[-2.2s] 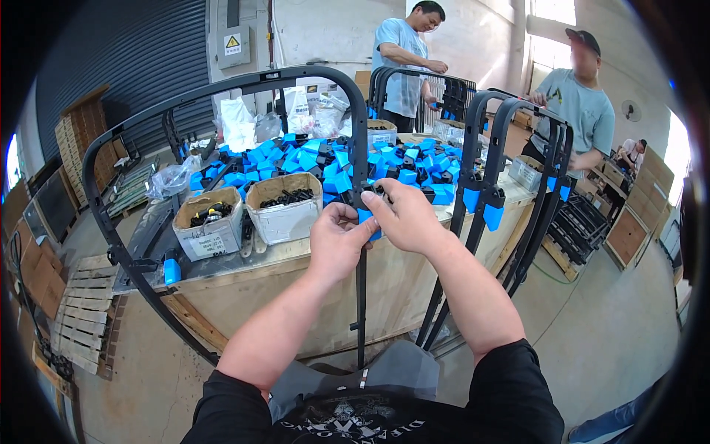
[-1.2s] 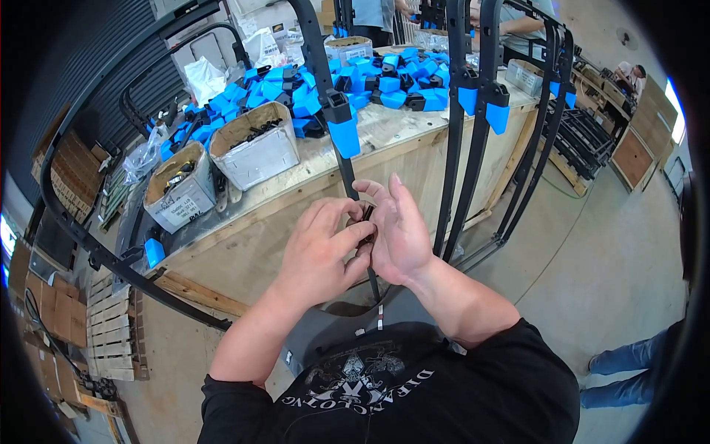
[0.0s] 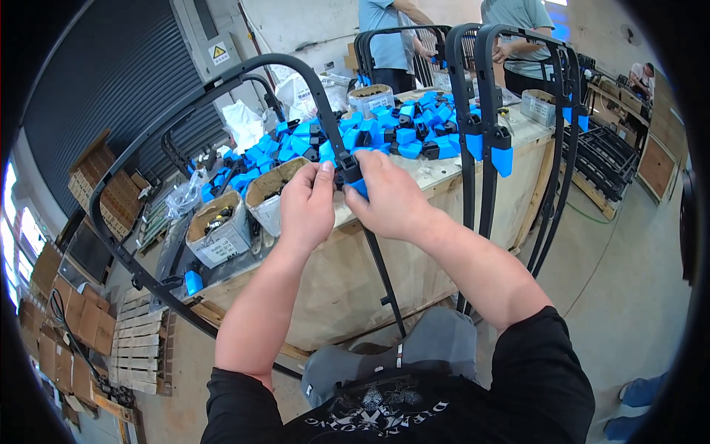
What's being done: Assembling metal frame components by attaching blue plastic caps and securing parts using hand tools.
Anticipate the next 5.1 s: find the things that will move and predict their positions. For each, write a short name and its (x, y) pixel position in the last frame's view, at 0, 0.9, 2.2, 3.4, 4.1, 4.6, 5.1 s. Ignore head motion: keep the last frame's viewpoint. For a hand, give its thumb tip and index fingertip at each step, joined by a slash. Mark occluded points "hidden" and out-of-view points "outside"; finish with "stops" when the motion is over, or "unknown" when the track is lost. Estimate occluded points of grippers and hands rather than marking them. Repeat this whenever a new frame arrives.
blue and black plastic cap: (193, 280) (193, 280) (193, 280) (196, 286) (358, 340) (356, 345) (292, 337)
black bolt: hidden hidden hidden hidden hidden (340, 355) (218, 334)
left hand: (329, 168)/(335, 180) (336, 168)/(338, 171) (338, 168)/(336, 174) (210, 293)/(196, 291) (356, 360)/(346, 346) (347, 354)/(341, 349) (217, 337)/(219, 331)
right hand: (354, 190)/(366, 167) (355, 191)/(365, 168) (355, 191)/(366, 159) (389, 313)/(390, 314) (356, 323)/(339, 338) (353, 330)/(336, 337) (291, 346)/(290, 332)

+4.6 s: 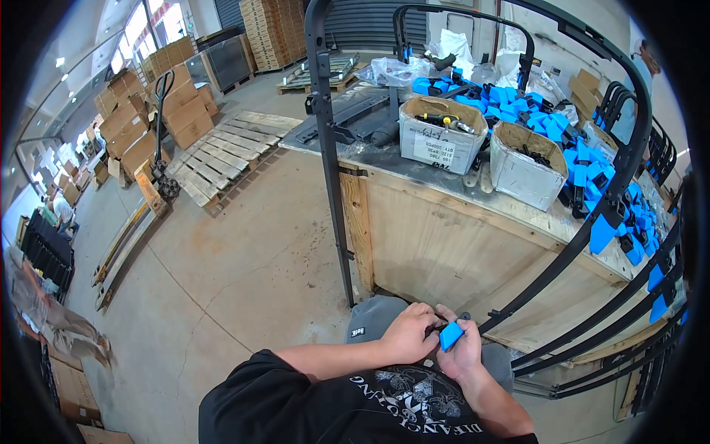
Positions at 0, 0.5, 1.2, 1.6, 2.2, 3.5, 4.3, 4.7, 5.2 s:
blue and black plastic cap: (451, 334) (419, 285) (312, 123) (313, 120) (311, 123) (311, 120) (315, 126) (315, 126) (315, 120)
small dark nut: hidden hidden hidden hidden hidden hidden hidden (344, 182) (332, 104)
black bolt: (430, 330) (348, 222) (299, 109) (303, 109) (304, 106) hidden hidden hidden hidden
left hand: (437, 335)/(435, 326) (345, 224)/(351, 219) (288, 100)/(289, 102) (295, 99)/(298, 101) (300, 96)/(300, 100) (313, 117)/(297, 93) (355, 201)/(358, 189) (342, 191)/(338, 185) (321, 129)/(305, 104)
right hand: (462, 319)/(440, 311) (411, 293)/(416, 277) (301, 144)/(314, 148) (304, 138)/(318, 148) (302, 144)/(314, 147) (308, 141)/(321, 150) (393, 143)/(362, 155) (353, 180)/(343, 184) (335, 112)/(339, 103)

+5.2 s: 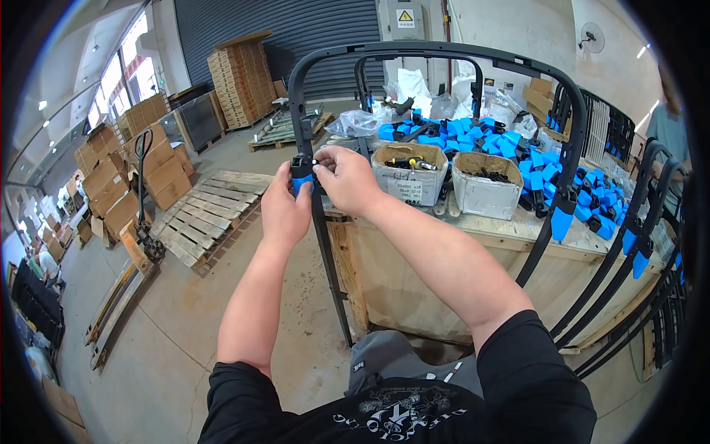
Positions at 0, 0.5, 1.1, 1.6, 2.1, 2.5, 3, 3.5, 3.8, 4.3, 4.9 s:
blue and black plastic cap: (302, 178) (300, 178) (300, 181) (299, 181) (298, 181) (297, 180) (304, 190) (308, 194) stops
left hand: (308, 185)/(291, 164) (307, 187)/(292, 165) (307, 189)/(293, 167) (296, 188)/(288, 175) (306, 186)/(298, 164) (304, 187)/(285, 165) (312, 200)/(292, 179) (254, 277)/(255, 270) (148, 395)/(151, 400) (144, 313)/(146, 321) (146, 261)/(147, 267)
right hand: (318, 169)/(320, 161) (311, 165)/(314, 163) (315, 163)/(314, 166) (365, 211)/(369, 204) (411, 211)/(410, 201) (413, 213)/(416, 204) (435, 330)/(439, 325) (506, 396)/(504, 400) (347, 364)/(360, 368) (248, 239)/(248, 246) (223, 183)/(226, 187)

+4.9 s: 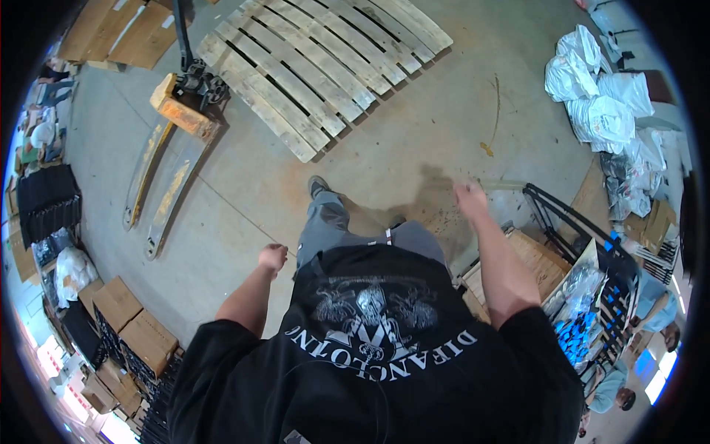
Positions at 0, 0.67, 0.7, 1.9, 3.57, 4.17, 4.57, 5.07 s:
left hand: (286, 249)/(286, 249) (336, 166)/(329, 168) (335, 164)/(328, 166) (357, 204)/(355, 204) (403, 231)/(399, 231) (515, 362)/(515, 360) (545, 358)/(542, 356) (518, 364)/(517, 361)
right hand: (456, 187)/(455, 191) (405, 180)/(406, 182) (406, 181)/(407, 183) (381, 149)/(385, 143) (372, 360)/(372, 358) (353, 388)/(351, 387) (379, 407)/(375, 404) (469, 405)/(467, 404)

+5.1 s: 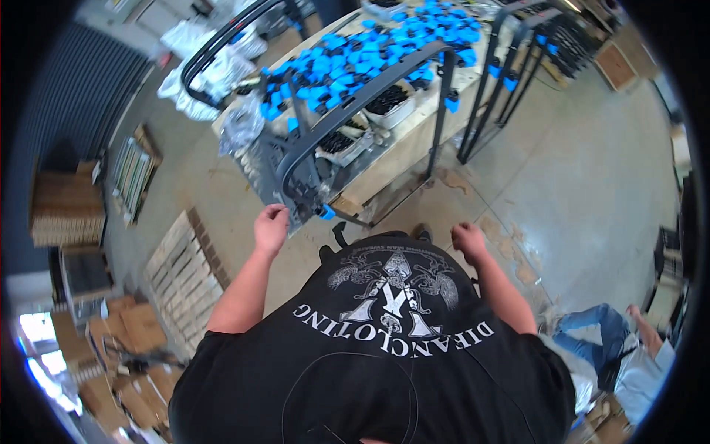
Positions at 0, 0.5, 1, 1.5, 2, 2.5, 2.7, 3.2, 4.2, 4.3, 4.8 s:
yellow and black T-handle hex key: hidden hidden hidden hidden hidden hidden hidden hidden (341, 196) (330, 213) (303, 230)
metal ratchet wrench: hidden hidden hidden hidden hidden hidden hidden hidden (414, 167) (425, 168) (418, 197)
left hand: (285, 210)/(287, 209) (315, 215)/(311, 221) (318, 211)/(317, 221) (318, 213)/(318, 222) (316, 219)/(318, 226) (320, 214)/(321, 223) (323, 217)/(322, 225) (314, 226)/(312, 229) (348, 206)/(338, 195) (334, 223)/(325, 214) (298, 231)/(299, 232)
right hand: (452, 230)/(450, 233) (344, 208)/(342, 206) (325, 203)/(326, 205) (321, 198)/(327, 205) (316, 201)/(325, 204) (322, 195)/(328, 205) (322, 188)/(332, 196) (342, 136)/(334, 132) (417, 186)/(422, 177) (424, 182)/(428, 178) (418, 206)/(417, 203)

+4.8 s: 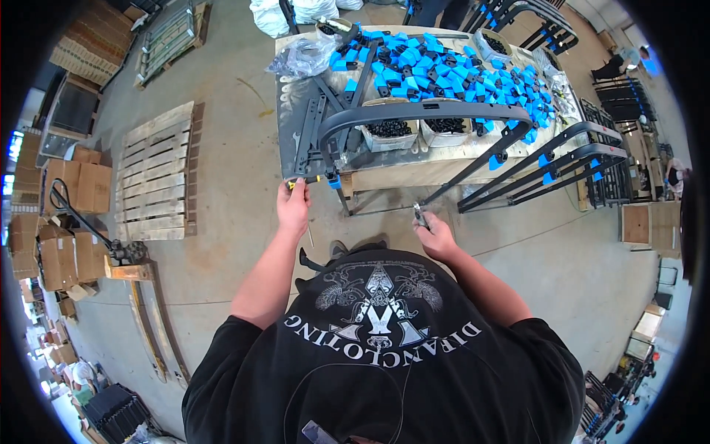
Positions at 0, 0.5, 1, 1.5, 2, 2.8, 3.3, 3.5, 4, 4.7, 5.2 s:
metal ratchet wrench: (422, 219) (406, 237) (367, 212) (343, 203) (348, 206) (340, 206) (350, 201) (347, 207) (345, 214) (346, 214) (348, 208)
left hand: (301, 181)/(301, 183) (303, 175)/(307, 170) (318, 173)/(313, 173) (317, 177)/(310, 177) (321, 173)/(313, 176) (313, 176)/(305, 180) (317, 176)/(309, 179) (318, 173)/(310, 176) (315, 176)/(307, 178) (318, 175)/(309, 177) (321, 173)/(312, 177)
right hand: (418, 227)/(417, 223) (403, 245)/(404, 242) (358, 207)/(359, 210) (338, 199)/(341, 198) (337, 193)/(341, 197) (329, 196)/(329, 206) (333, 204)/(337, 209) (339, 195)/(345, 194) (333, 201)/(340, 206) (334, 208)/(342, 217) (339, 209)/(350, 203)

